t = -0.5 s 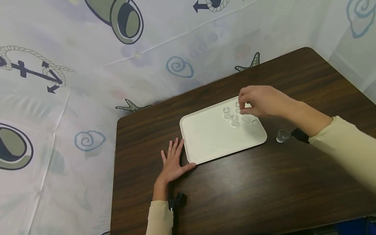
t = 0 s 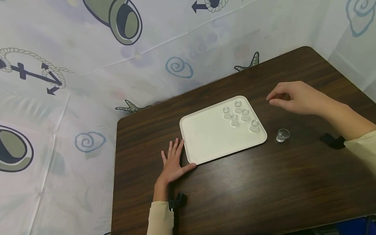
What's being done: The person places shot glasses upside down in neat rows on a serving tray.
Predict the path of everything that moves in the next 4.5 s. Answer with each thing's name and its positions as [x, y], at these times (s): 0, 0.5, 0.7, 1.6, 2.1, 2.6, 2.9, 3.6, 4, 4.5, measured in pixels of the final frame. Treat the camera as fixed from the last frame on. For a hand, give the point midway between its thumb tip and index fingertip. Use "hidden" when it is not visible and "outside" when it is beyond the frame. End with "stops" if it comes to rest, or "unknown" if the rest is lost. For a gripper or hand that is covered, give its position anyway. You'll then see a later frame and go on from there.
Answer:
clear shot glass: [283, 135] [283, 135] [283, 135] [288, 130] [290, 115] [262, 114] [246, 123] [241, 132] stops
right hand: [264, 103] [280, 127] [277, 136] [277, 133] [280, 119] [255, 117] [243, 122] [239, 127] stops

